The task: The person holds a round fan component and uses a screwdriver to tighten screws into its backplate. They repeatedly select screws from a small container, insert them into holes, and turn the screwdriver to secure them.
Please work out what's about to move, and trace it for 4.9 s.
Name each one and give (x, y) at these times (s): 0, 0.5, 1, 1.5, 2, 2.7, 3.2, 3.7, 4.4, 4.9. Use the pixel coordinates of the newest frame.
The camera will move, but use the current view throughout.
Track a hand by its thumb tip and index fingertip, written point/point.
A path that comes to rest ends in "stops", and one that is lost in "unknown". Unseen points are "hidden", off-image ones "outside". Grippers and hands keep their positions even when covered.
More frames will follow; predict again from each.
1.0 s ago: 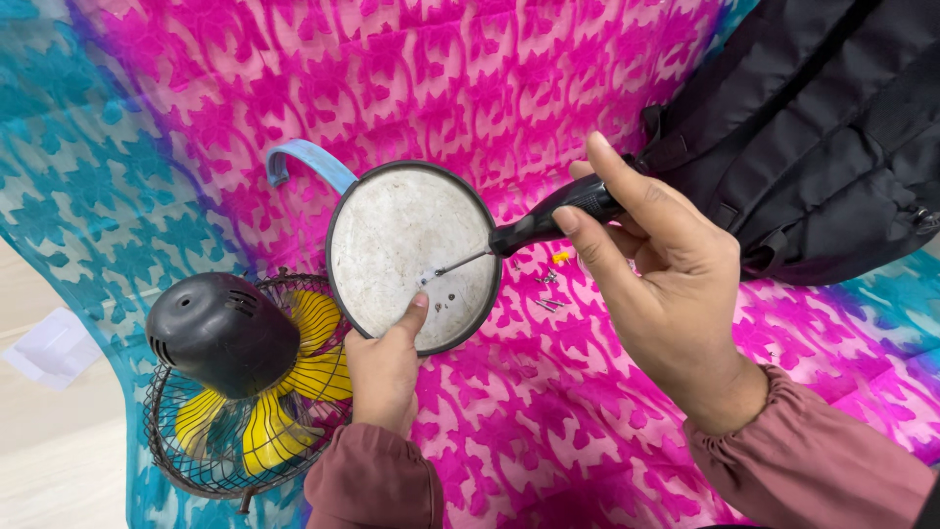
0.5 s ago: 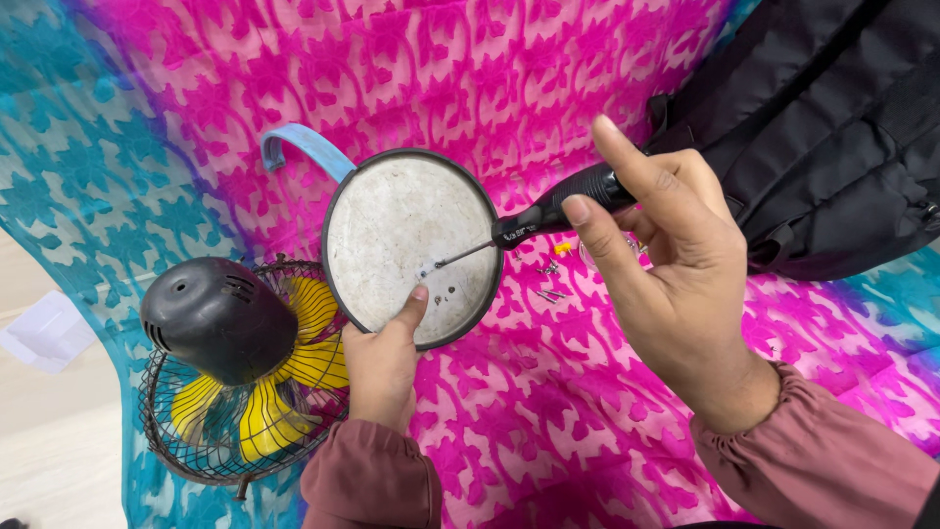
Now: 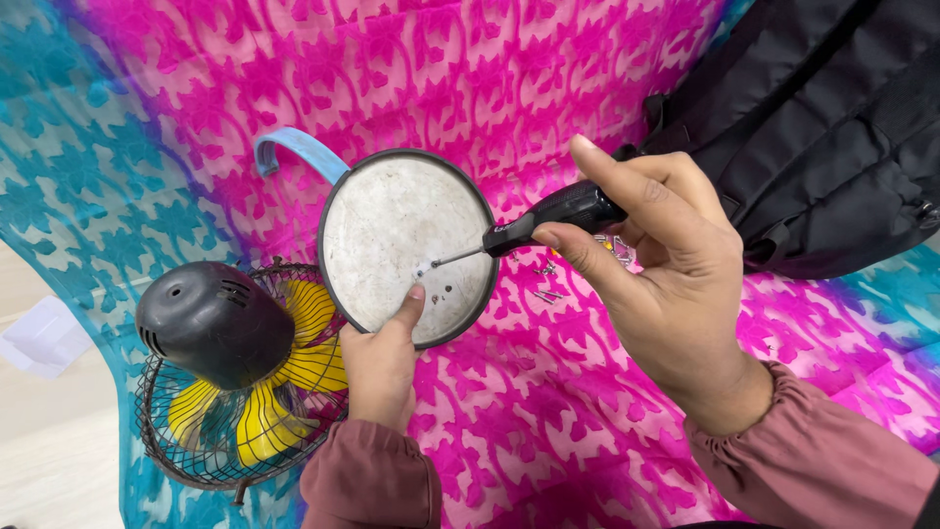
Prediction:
round white fan base with black rim and blue arm: (407, 248) (406, 246) (409, 245) (404, 242) (401, 241) (388, 239) (402, 239) (425, 245) (432, 251) (418, 244)
black-handled screwdriver: (536, 222) (530, 223) (525, 220) (523, 219) (524, 224) (525, 215) (517, 209) (517, 216) (536, 220) (527, 217)
left hand: (418, 290)/(400, 275) (416, 288)/(399, 273) (419, 287)/(402, 273) (414, 282)/(399, 269) (411, 282)/(395, 267) (405, 278)/(383, 263) (415, 282)/(396, 271) (431, 286)/(420, 275) (438, 292)/(425, 285) (427, 286)/(412, 278)
right hand: (556, 235)/(580, 127) (541, 239)/(567, 128) (543, 225)/(586, 109) (547, 231)/(563, 153) (562, 235)/(559, 172) (576, 220)/(593, 128) (544, 218)/(552, 116) (535, 214)/(541, 125) (562, 223)/(584, 129) (529, 218)/(549, 168)

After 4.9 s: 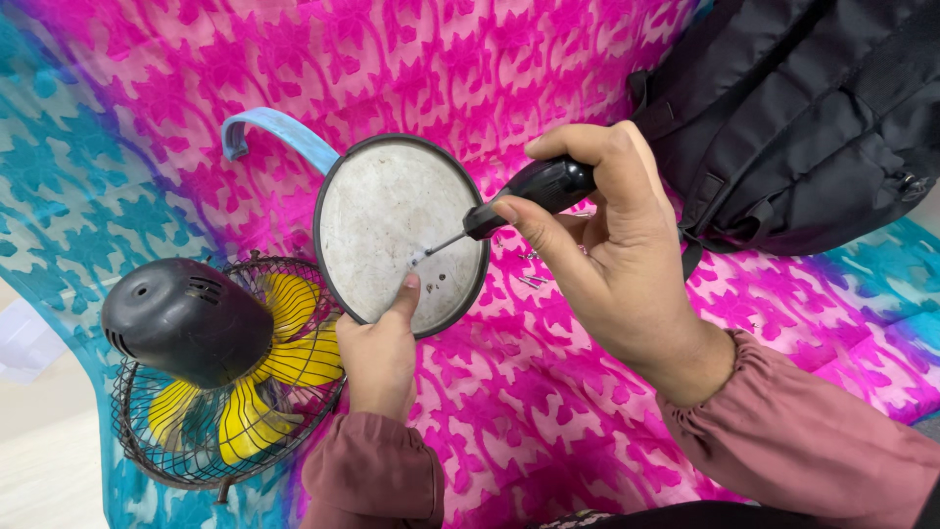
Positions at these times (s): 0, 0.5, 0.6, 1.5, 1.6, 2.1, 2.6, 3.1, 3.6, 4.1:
round white fan base with black rim and blue arm: (401, 237) (399, 235) (399, 236) (383, 236) (383, 235) (364, 232) (381, 232) (371, 231) (384, 233) (374, 233)
black-handled screwdriver: (508, 204) (511, 196) (518, 193) (505, 196) (505, 195) (510, 205) (514, 207) (498, 192) (496, 182) (498, 178)
left hand: (412, 279)/(397, 272) (410, 280)/(392, 268) (410, 280)/(392, 267) (400, 279)/(379, 265) (401, 277)/(380, 264) (385, 274)/(365, 264) (401, 278)/(378, 259) (395, 274)/(373, 259) (406, 278)/(389, 264) (397, 277)/(374, 261)
right hand: (510, 205)/(529, 152) (516, 207)/(543, 93) (526, 194)/(559, 86) (531, 208)/(552, 92) (529, 206)/(544, 93) (560, 196)/(570, 112) (556, 211)/(551, 128) (514, 183)/(537, 80) (521, 189)/(529, 87) (527, 183)/(524, 80)

